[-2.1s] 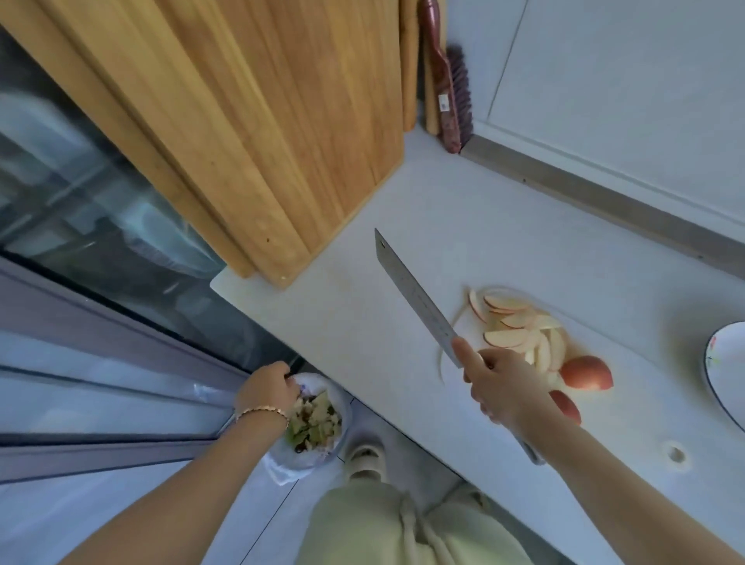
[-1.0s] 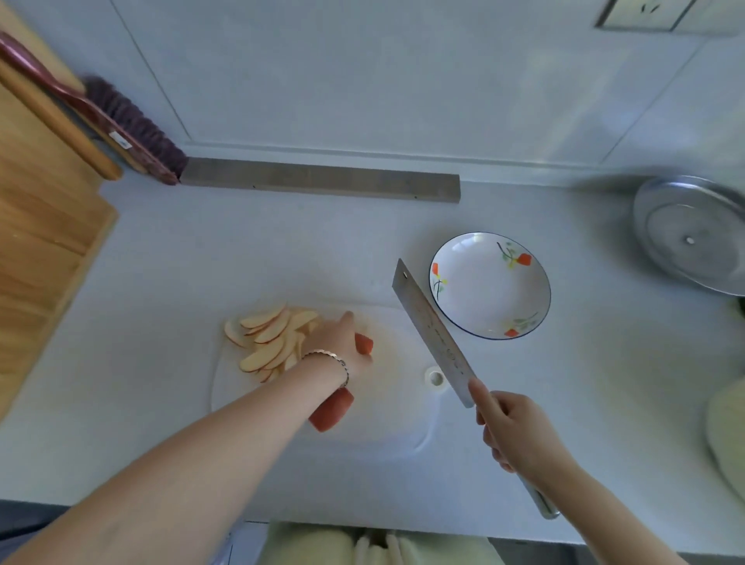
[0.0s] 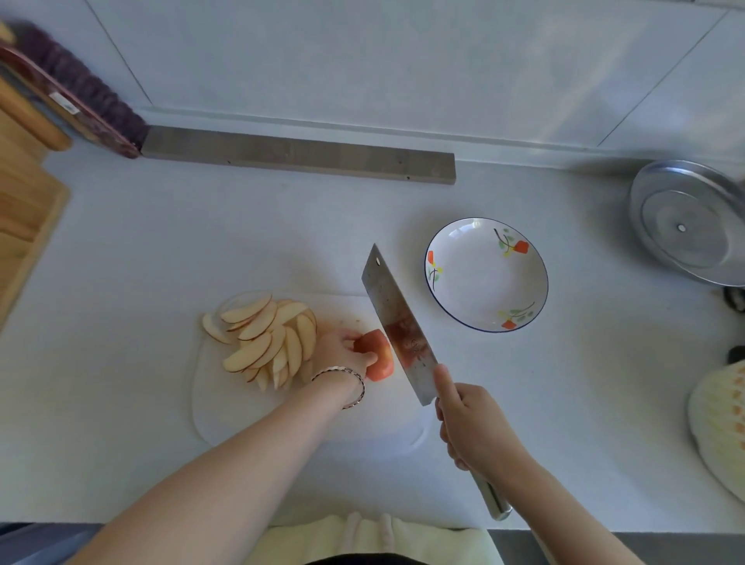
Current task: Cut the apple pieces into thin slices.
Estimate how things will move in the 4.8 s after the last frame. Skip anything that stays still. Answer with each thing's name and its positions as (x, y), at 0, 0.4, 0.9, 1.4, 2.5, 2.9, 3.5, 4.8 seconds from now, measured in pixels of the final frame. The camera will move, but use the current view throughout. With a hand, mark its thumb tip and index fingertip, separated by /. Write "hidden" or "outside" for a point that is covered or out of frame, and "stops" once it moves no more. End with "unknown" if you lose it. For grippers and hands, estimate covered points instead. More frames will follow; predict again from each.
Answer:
steel cleaver: (414, 352) (415, 363) (409, 344) (400, 347) (396, 345) (391, 353) (392, 348) (397, 364)
red apple chunk: (375, 354) (374, 354) (372, 355) (371, 356) (368, 356) (365, 356) stops
right hand: (433, 362)/(448, 412) (430, 373)/(445, 422) (426, 363)/(437, 413) (417, 361)/(430, 412) (413, 363)/(423, 410) (408, 374)/(426, 418) (411, 367)/(424, 414) (412, 385)/(429, 432)

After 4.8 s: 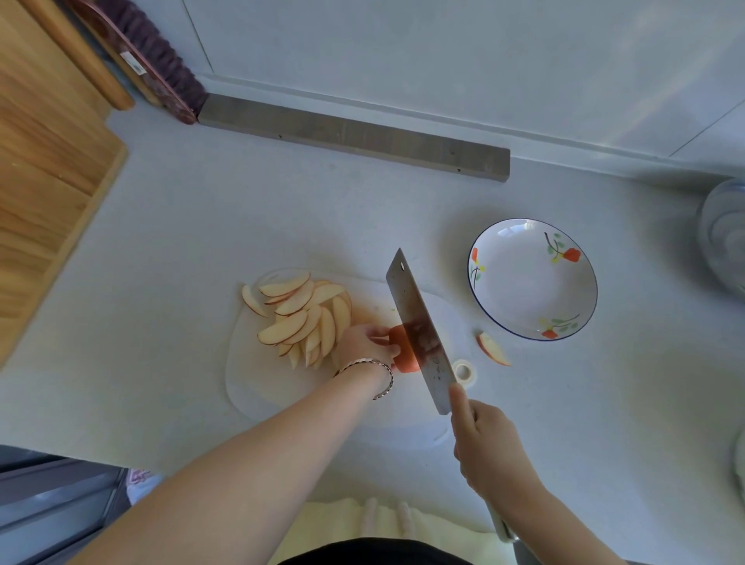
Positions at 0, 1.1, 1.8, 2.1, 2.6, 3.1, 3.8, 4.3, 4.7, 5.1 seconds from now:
steel cleaver: (433, 359) (431, 358) (419, 343) (390, 335) (407, 351) (361, 350) (385, 386) (489, 352) (542, 346) (595, 320)
red apple chunk: (404, 348) (403, 352) (388, 349) (388, 349) (387, 356) (383, 351) (379, 345) stops
thin apple slice: (492, 348) (492, 348) (492, 348) (492, 348) (492, 348) (492, 348) (492, 348) (492, 348) (492, 348) (506, 361)
thin apple slice: hidden hidden (424, 352) (424, 352) (424, 352) (424, 352) (424, 352) (424, 352) (459, 363) hidden
small bunch of apple slices: hidden hidden hidden hidden hidden (342, 345) (313, 330) (312, 340) stops
left hand: (396, 356)/(393, 334) (395, 358)/(392, 338) (339, 324)/(348, 309) (321, 296)/(338, 291) (377, 384)/(386, 387) (367, 361)/(374, 296) (324, 309)/(331, 274) (399, 360)/(398, 336) (428, 346)/(423, 334) (487, 354)/(498, 337)
right hand: (447, 382)/(459, 432) (447, 380)/(461, 428) (434, 373)/(452, 420) (414, 360)/(440, 407) (421, 363)/(445, 410) (351, 366)/(387, 376) (408, 419)/(437, 382) (506, 370)/(515, 424) (560, 376)/(569, 430) (607, 352)/(609, 405)

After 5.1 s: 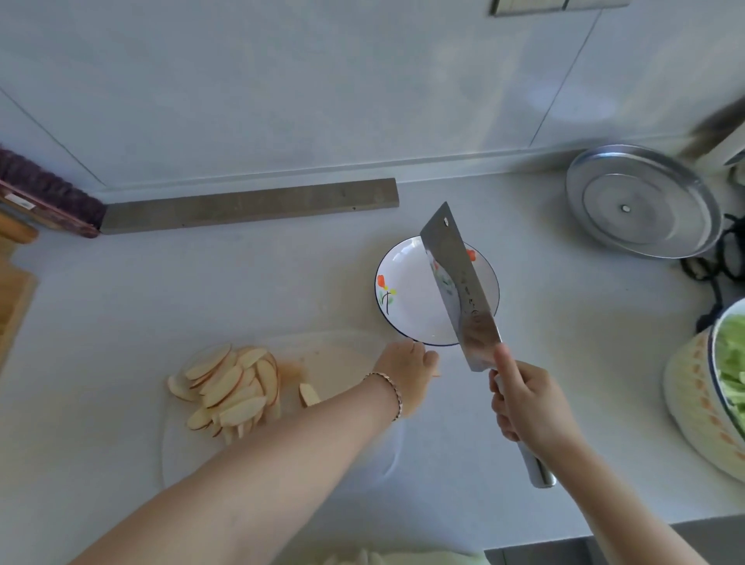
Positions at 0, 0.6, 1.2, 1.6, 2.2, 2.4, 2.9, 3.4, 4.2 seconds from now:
steel cleaver: (474, 316) (447, 309) (364, 342) (383, 373) (356, 389) (348, 393) (356, 409) (349, 410) (337, 385)
red apple chunk: (309, 395) (309, 395) (309, 395) (331, 393) (334, 397) (332, 397) stops
left hand: (415, 371)/(424, 351) (383, 405)/(389, 386) (295, 399)/(291, 387) (333, 404)/(328, 372) (338, 405)/(333, 397) (336, 406)/(329, 396) (331, 405)/(327, 394) (333, 406)/(329, 392) (328, 405)/(322, 395)
right hand: (492, 342)/(505, 391) (465, 334)/(478, 383) (386, 362)/(407, 407) (400, 395)/(423, 437) (374, 401)/(389, 452) (364, 404)/(383, 453) (374, 421)/(394, 470) (366, 419)/(385, 465) (355, 399)/(369, 448)

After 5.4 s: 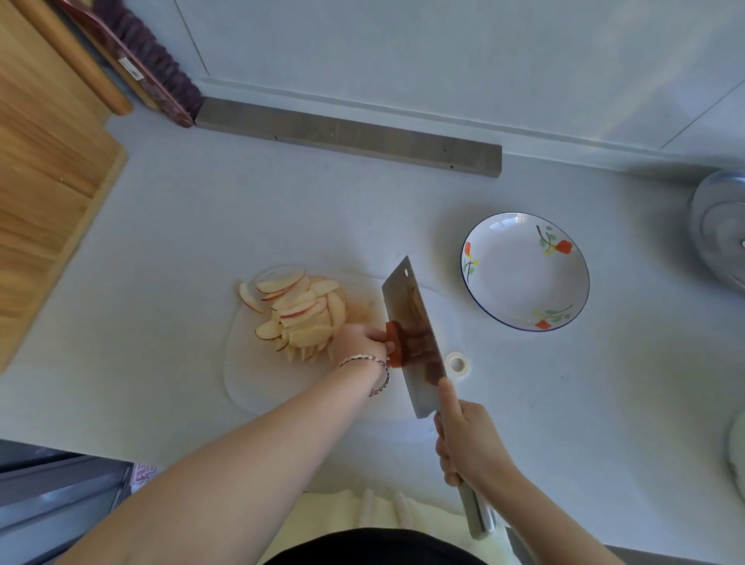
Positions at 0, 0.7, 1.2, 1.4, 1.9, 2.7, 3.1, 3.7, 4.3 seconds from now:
steel cleaver: (423, 363) (423, 334) (425, 344) (426, 349) (431, 355) (430, 337) (432, 335) (434, 343) (438, 351)
red apple chunk: (395, 344) (400, 344) (401, 344) (398, 344) (406, 351) (410, 344) stops
left hand: (392, 353)/(396, 337) (392, 339)/(394, 337) (396, 351)/(399, 340) (391, 355)/(395, 341) (397, 363)/(403, 346) (404, 348)/(415, 348) (405, 341)/(410, 348) (413, 342)/(413, 346) (406, 343)/(412, 348)
right hand: (440, 376)/(448, 426) (439, 352)/(444, 404) (439, 362)/(447, 414) (441, 367)/(449, 418) (443, 369)/(451, 422) (443, 355)/(447, 399) (446, 354)/(449, 401) (447, 359)/(451, 410) (454, 364)/(458, 417)

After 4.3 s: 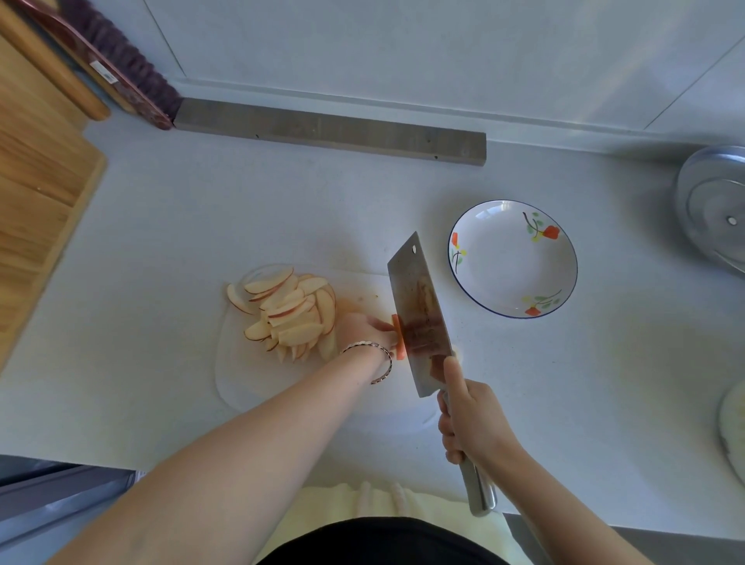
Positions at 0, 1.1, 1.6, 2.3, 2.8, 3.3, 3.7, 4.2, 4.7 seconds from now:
steel cleaver: (427, 343) (411, 312) (378, 302) (474, 311) (437, 337) (452, 344) (444, 349) (427, 356) (415, 339)
red apple chunk: (328, 381) (328, 381) (328, 381) (328, 381) (358, 385) (391, 372) (397, 364) (394, 366) (389, 362)
left hand: (397, 337)/(403, 341) (362, 314)/(364, 302) (342, 338)/(335, 344) (399, 376)/(411, 359) (360, 386)/(351, 351) (395, 357)/(376, 340) (397, 375)/(388, 328) (391, 363)/(386, 329) (389, 362)/(388, 329)
right hand: (444, 355)/(449, 408) (424, 334)/(431, 381) (395, 312)/(399, 361) (489, 328)/(505, 373) (452, 357)/(474, 400) (464, 361)/(479, 408) (461, 364)/(469, 416) (439, 367)/(451, 418) (426, 358)/(434, 407)

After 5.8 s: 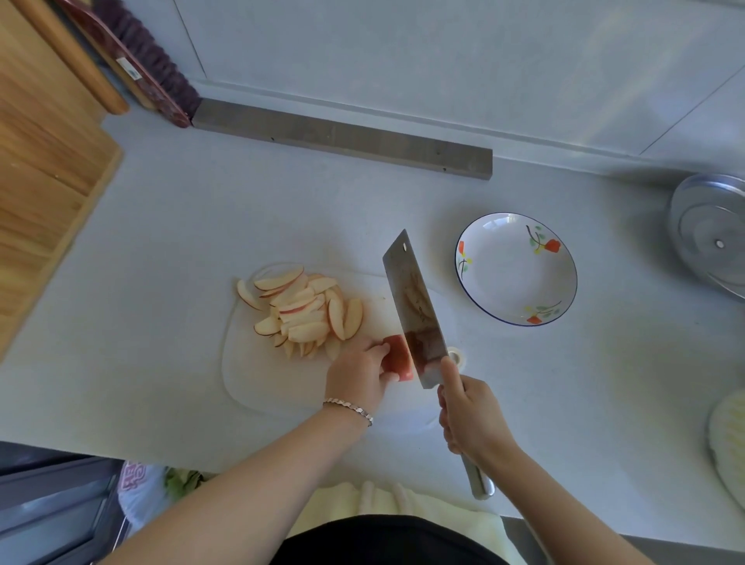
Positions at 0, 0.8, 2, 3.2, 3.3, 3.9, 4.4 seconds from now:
steel cleaver: (424, 334) (417, 337) (418, 344) (414, 346) (411, 349) (408, 353) (408, 344)
left hand: (394, 364)/(389, 333) (389, 360)/(391, 334) (389, 361)/(384, 343) (384, 362)/(381, 345) (385, 359)/(384, 347) (384, 367)/(384, 363) (380, 359)/(385, 352)
right hand: (439, 355)/(444, 405) (431, 355)/(430, 401) (433, 367)/(445, 411) (428, 365)/(441, 412) (424, 369)/(436, 414) (420, 373)/(434, 420) (422, 364)/(435, 413)

